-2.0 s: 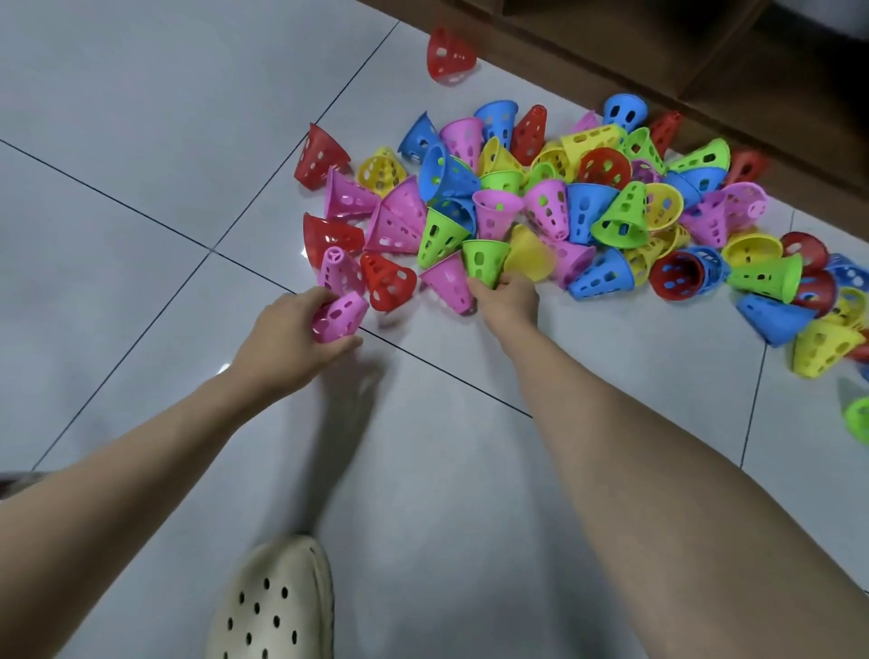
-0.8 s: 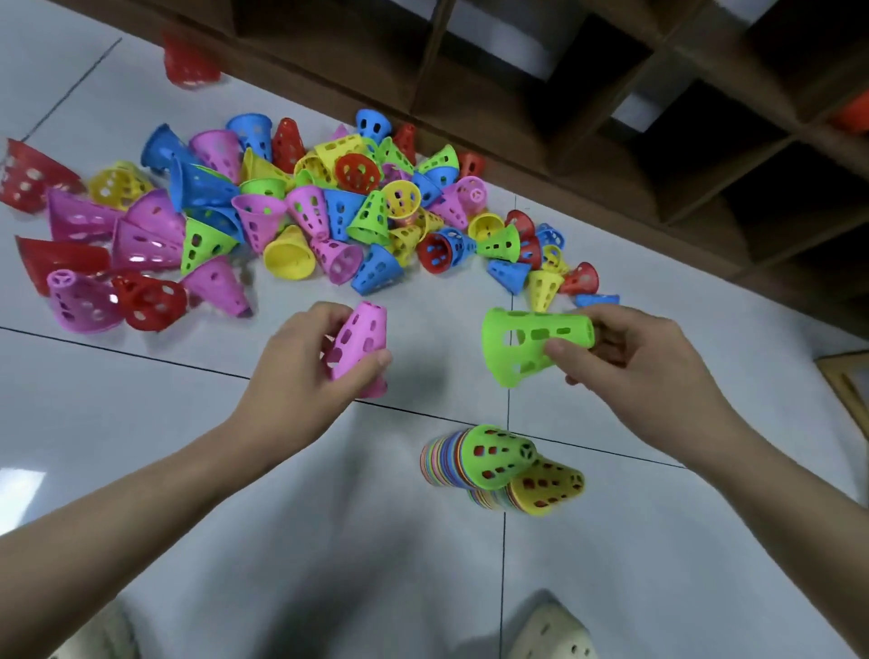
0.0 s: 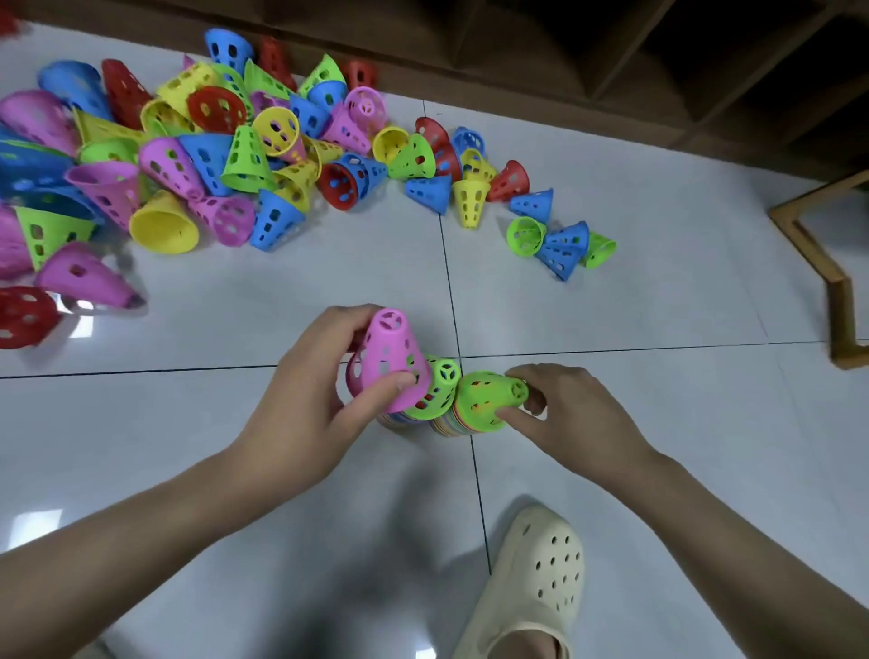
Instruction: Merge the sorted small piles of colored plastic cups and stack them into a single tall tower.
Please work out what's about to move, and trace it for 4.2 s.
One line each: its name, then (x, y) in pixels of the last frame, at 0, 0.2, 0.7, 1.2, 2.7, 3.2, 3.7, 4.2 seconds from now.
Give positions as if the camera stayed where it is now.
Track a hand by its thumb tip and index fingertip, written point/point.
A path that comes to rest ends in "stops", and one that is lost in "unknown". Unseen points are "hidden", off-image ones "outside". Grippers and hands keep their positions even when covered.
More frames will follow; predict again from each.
pink perforated cup: (392, 359) (430, 354) (430, 388) (430, 387) hidden (436, 386) stops
red perforated cup: (23, 315) (23, 315) (23, 315) (23, 315) (55, 313) (139, 340) (225, 320) (382, 339)
pink perforated cup: (86, 276) (86, 276) (86, 276) (86, 276) (76, 276) (153, 281) (316, 259) (492, 287)
left hand: (410, 373)/(395, 329) (443, 368)/(431, 318) (438, 404)/(447, 364) (429, 408)/(438, 355) outside (86, 355)/(69, 335) (165, 298)/(164, 319) (332, 309)/(337, 311)
right hand: (501, 410)/(508, 398) (500, 413)/(506, 393) (496, 411)/(502, 389) (482, 422)/(494, 376) (80, 300)/(108, 275) (165, 284)/(180, 282) (342, 237)/(349, 258) (524, 265)/(523, 284)

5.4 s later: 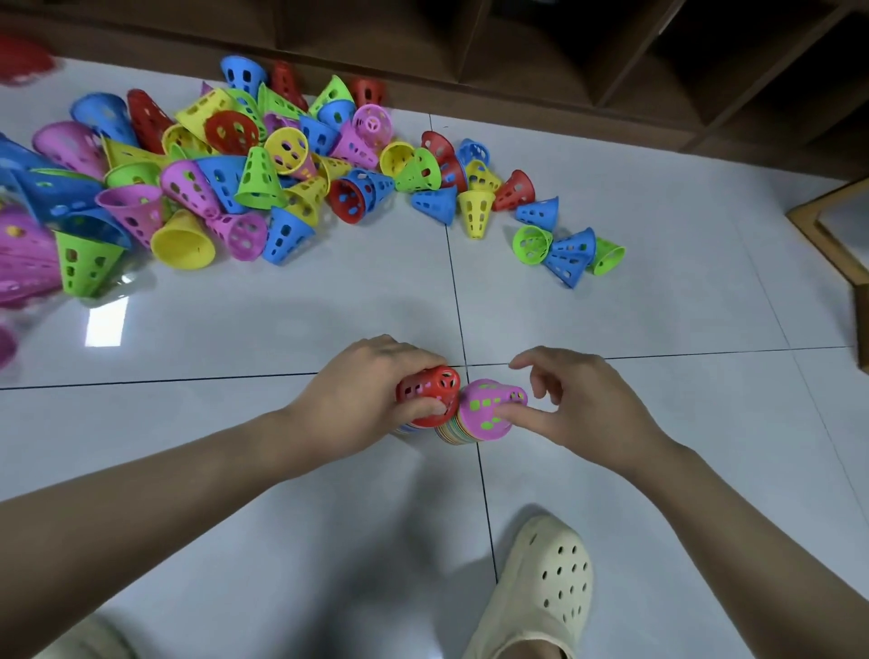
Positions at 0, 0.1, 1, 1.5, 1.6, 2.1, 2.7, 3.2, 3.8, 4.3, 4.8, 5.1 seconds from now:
pink perforated cup: (5, 345) (5, 345) (5, 345) (19, 358) (27, 365) (54, 374) (176, 311) (393, 329) (446, 388) (431, 393) stops
green perforated cup: (87, 262) (87, 262) (87, 262) (79, 263) (84, 264) (140, 283) (231, 211) (495, 316) (503, 408) (491, 408) stops
left hand: (446, 407)/(442, 368) (428, 413)/(427, 361) outside outside outside (16, 377)/(9, 355) (127, 299)/(133, 289) (373, 325)/(367, 316) (465, 396)/(454, 365) (444, 405)/(443, 367) (439, 374)/(423, 321) (321, 243)/(300, 203)
right hand: (499, 411)/(511, 375) (482, 397)/(496, 358) (175, 273)/(197, 264) (84, 269)/(61, 237) (95, 277)/(56, 244) (143, 293)/(139, 256) (196, 245)/(220, 211) (464, 344)/(478, 316) (494, 436)/(497, 387) (490, 429)/(491, 385) (497, 433)/(499, 346) (460, 317)/(464, 256)

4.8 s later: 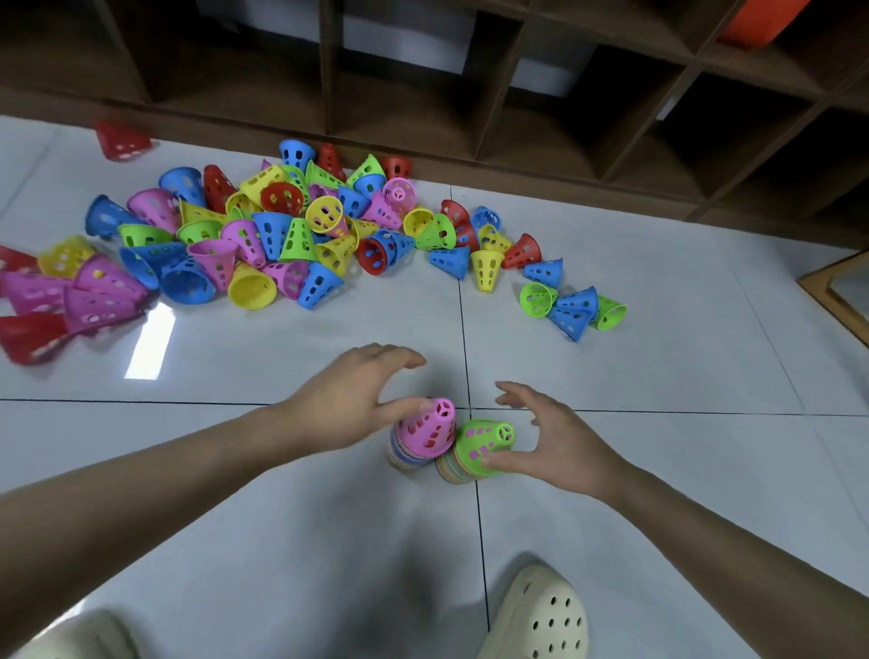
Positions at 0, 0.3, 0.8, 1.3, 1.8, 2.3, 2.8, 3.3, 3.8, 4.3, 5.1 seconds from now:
blue perforated cup: (187, 280) (187, 280) (187, 280) (187, 280) (187, 280) (202, 303) (193, 301) (234, 355) stops
green perforated cup: (299, 239) (299, 239) (299, 239) (299, 239) (292, 245) (275, 255) (288, 340) (288, 346) (288, 346) (288, 346) hidden
blue perforated cup: (319, 284) (319, 284) (319, 284) (319, 284) (319, 284) (319, 284) (319, 284) (341, 346) (335, 311) (281, 301) (271, 341)
pink perforated cup: (215, 261) (215, 261) (215, 261) (215, 261) (215, 261) (215, 261) (215, 261) (215, 261) (225, 256) (202, 294) (212, 317)
left hand: (432, 404)/(424, 360) (339, 290)/(327, 260) outside (137, 175)/(128, 133) (186, 258)/(166, 266) (218, 289)/(185, 309) (194, 299)/(186, 295) (209, 365)/(224, 336) (240, 259)/(209, 221) (215, 297)/(183, 276) (216, 333)/(183, 312)
right hand: (484, 464)/(492, 386) (447, 354)/(458, 306) (343, 193)/(352, 123) (280, 150)/(302, 143) (281, 229)/(305, 231) (268, 239)/(284, 231) (280, 346)/(290, 328) (340, 355)/(350, 318) (323, 322)/(344, 306) (275, 314)/(294, 299) (274, 359)/(290, 345)

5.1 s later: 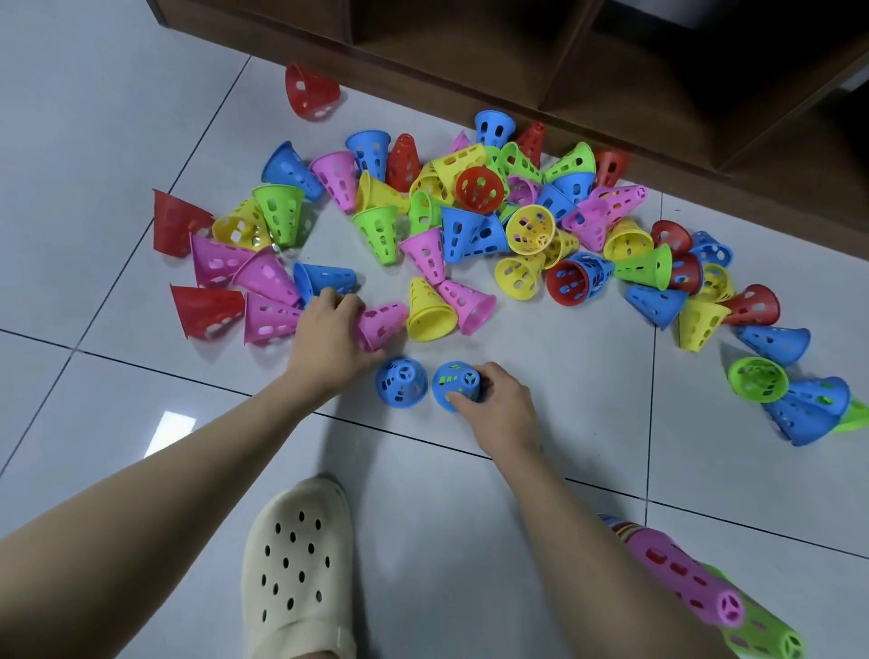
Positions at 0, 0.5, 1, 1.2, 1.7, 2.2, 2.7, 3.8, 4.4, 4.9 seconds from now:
pink perforated cup: (382, 323) (392, 376) (384, 376) (384, 376) (384, 376) hidden hidden hidden hidden hidden
blue perforated cup: (323, 281) (323, 281) (323, 281) (330, 279) (329, 282) (380, 365) (378, 381) (376, 382) hidden hidden
pink perforated cup: (467, 304) (467, 304) (467, 304) (467, 304) (449, 311) (482, 335) (455, 387) (447, 396) stops
pink perforated cup: (270, 319) (270, 319) (270, 319) (270, 319) (270, 319) (270, 319) (270, 319) (314, 351) (381, 379) (377, 385)
left hand: (390, 352)/(357, 317) (408, 404)/(396, 359) (368, 342)/(360, 308) (341, 290)/(315, 257) (349, 297)/(319, 283) (397, 383)/(381, 353) (380, 401)/(375, 365) (337, 362)/(313, 347) (397, 395)/(388, 362) (373, 374)/(360, 354)
right hand: (448, 399)/(466, 383) (448, 396)/(467, 382) (470, 348)/(474, 307) (458, 278)/(470, 268) (438, 329)/(459, 322) (461, 341)/(483, 332) (447, 399)/(462, 373) (443, 414)/(451, 379) (419, 398)/(453, 358) (408, 282)/(427, 273)

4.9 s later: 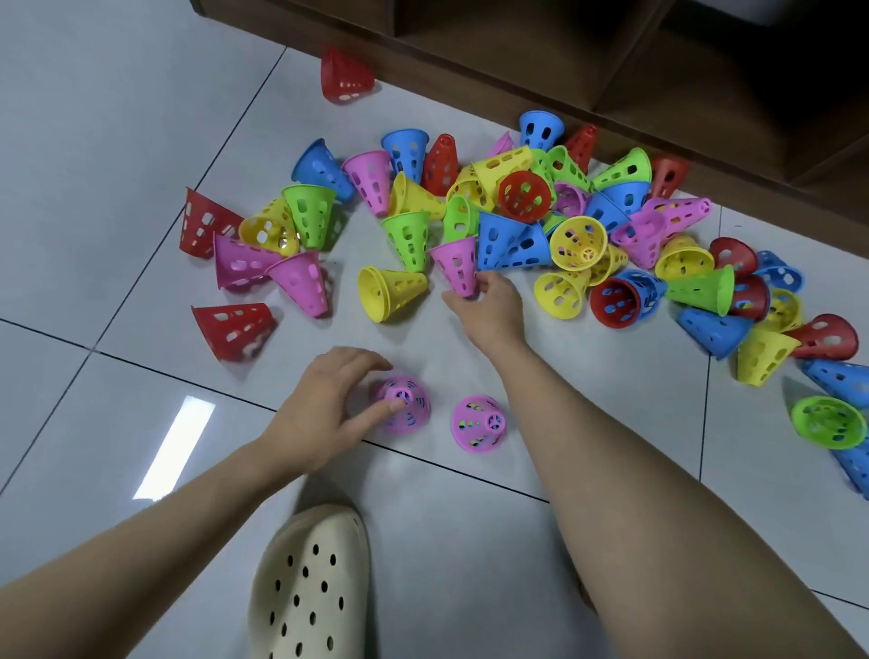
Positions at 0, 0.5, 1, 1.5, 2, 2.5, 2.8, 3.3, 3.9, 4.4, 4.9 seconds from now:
yellow perforated cup: (392, 292) (405, 287) (418, 300) (374, 370) (408, 414) (407, 419) (403, 414) (403, 414) hidden hidden hidden
yellow perforated cup: hidden hidden hidden hidden (350, 363) (350, 363) (350, 363) (356, 360) (404, 417) (416, 402) (417, 401)
pink perforated cup: (456, 265) (459, 279) (536, 395) (480, 434) (479, 437) (477, 436) (476, 435) (470, 430) (468, 420) stops
yellow perforated cup: (561, 292) (561, 292) (561, 292) (561, 292) (561, 292) (561, 292) (561, 292) (561, 292) (561, 293) (548, 320) (536, 355)
left hand: (402, 399)/(388, 373) (415, 306)/(392, 261) (426, 324)/(406, 289) (399, 387)/(367, 349) (431, 432)/(412, 395) (408, 439)/(404, 394) (356, 383)/(336, 364) (365, 370)/(351, 342) (408, 434)/(407, 392) (423, 418)/(423, 380) (424, 418)/(425, 381)
right hand: (441, 294)/(462, 286) (457, 298)/(474, 301) (560, 403)/(559, 418) (481, 439)/(487, 429) (475, 443)/(478, 428) (476, 441)/(481, 425) (478, 442)/(484, 421) (464, 443)/(474, 413) (564, 307)/(588, 298) (571, 335)/(552, 289) (525, 356)/(549, 352)

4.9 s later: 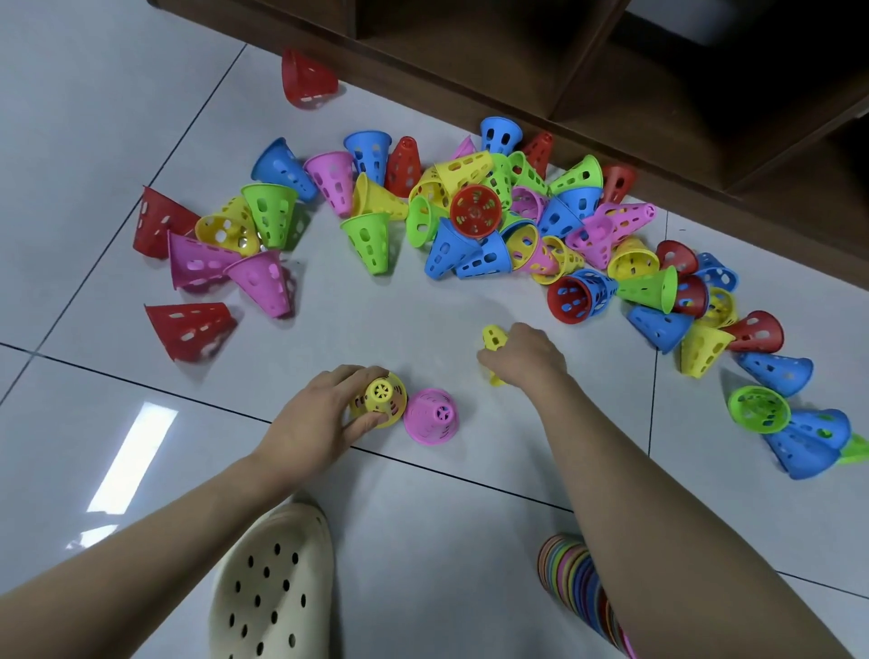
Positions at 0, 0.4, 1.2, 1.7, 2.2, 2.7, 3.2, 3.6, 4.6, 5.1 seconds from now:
yellow perforated cup: (496, 352) (501, 347) (427, 422) (429, 421) (431, 421) (431, 422) (428, 418) stops
pink perforated cup: (262, 281) (262, 281) (262, 281) (290, 309) (337, 340) (365, 337) (374, 401) (370, 401) hidden hidden
red perforated cup: (189, 329) (189, 329) (189, 329) (189, 329) (189, 329) (189, 329) (189, 329) (189, 329) (348, 390) (358, 391)
blue perforated cup: (449, 246) (449, 246) (449, 246) (449, 246) (449, 246) (449, 246) (449, 246) (449, 246) (449, 246) (416, 230)
left hand: (386, 414)/(387, 379) (386, 415)/(387, 378) (310, 354)/(330, 305) (259, 333)/(300, 288) (312, 353)/(338, 325) (383, 358)/(368, 317) (390, 420)/(388, 380) (276, 352)/(255, 323) (382, 422)/(372, 371) (375, 426)/(371, 390)
right hand: (485, 353)/(509, 349) (481, 340)/(501, 323) (417, 437)/(434, 406) (416, 433)/(438, 404) (418, 433)/(437, 405) (416, 432)/(436, 405) (403, 431)/(432, 400) (398, 408)/(425, 378) (439, 273)/(478, 244) (406, 258)/(434, 240)

